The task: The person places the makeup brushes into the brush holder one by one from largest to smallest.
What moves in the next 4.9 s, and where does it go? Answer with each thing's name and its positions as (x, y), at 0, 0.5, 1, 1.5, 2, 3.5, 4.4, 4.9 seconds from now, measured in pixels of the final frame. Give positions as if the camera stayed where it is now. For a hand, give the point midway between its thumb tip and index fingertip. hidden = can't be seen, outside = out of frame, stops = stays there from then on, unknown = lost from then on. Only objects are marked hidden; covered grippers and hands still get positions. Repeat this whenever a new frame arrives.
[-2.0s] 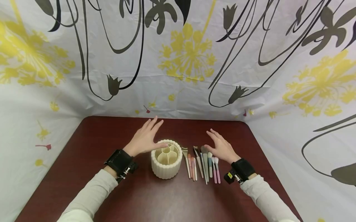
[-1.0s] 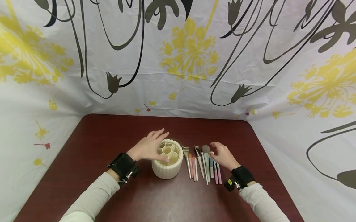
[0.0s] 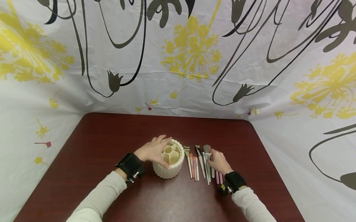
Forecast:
large gray powder brush: (209, 162) (209, 162) (208, 162) (208, 161) (207, 159) (193, 136) (183, 134) (181, 139)
right hand: (210, 157) (209, 159) (209, 159) (209, 158) (209, 157) (196, 135) (187, 134) (185, 139)

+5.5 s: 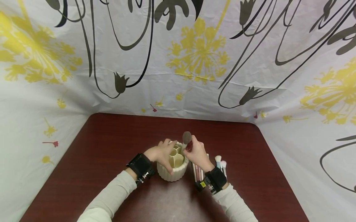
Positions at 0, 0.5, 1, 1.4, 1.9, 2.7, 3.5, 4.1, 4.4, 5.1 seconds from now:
large gray powder brush: (184, 147) (183, 148) (176, 145) stops
gold and white flat brush: (194, 166) (194, 166) (194, 166) (194, 166) (194, 166) (194, 162) (195, 160) (196, 155) (196, 154) (198, 149)
right hand: (188, 146) (190, 145) (201, 151) (201, 160) (195, 162) (195, 159) (196, 158) (198, 154) (198, 153) (200, 148)

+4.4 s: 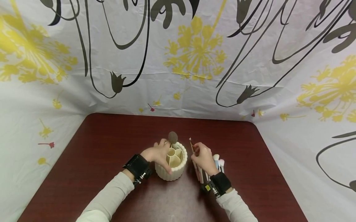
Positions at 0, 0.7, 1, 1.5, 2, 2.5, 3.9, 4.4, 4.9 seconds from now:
gold and white flat brush: (194, 154) (195, 149) (193, 146) (190, 142) (185, 142) (182, 146) (179, 152) (175, 149) (175, 149)
right hand: (196, 152) (198, 147) (197, 145) (195, 141) (189, 140) (186, 143) (183, 150) (190, 148) (203, 152)

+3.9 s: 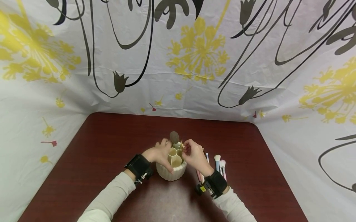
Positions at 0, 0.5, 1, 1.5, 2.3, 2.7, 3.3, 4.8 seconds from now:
dark angled brush with pale handle: hidden hidden (205, 162) (205, 163) (205, 162) (205, 162) (206, 161) (202, 146)
right hand: (185, 150) (192, 148) (205, 152) (206, 158) (206, 159) (206, 158) (207, 157) (203, 143)

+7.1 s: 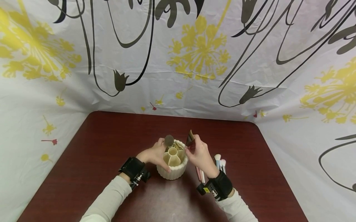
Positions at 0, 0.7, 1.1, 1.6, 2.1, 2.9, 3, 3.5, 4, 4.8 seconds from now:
dark angled brush with pale handle: (186, 147) (184, 150) stops
right hand: (189, 145) (187, 150) (186, 151) (186, 152) (191, 153) (207, 157) (207, 157) (215, 159) (223, 160) (221, 165)

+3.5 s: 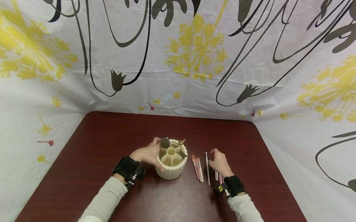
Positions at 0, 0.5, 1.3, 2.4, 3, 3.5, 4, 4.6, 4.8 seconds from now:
blue brush with cream bristles: (216, 168) (216, 168) (217, 166) (215, 157) (205, 148) (199, 144) (193, 143) (189, 145) (187, 146)
right hand: (213, 158) (221, 159) (219, 164) (215, 155) (208, 148) (201, 144) (196, 143) (192, 144) (191, 146)

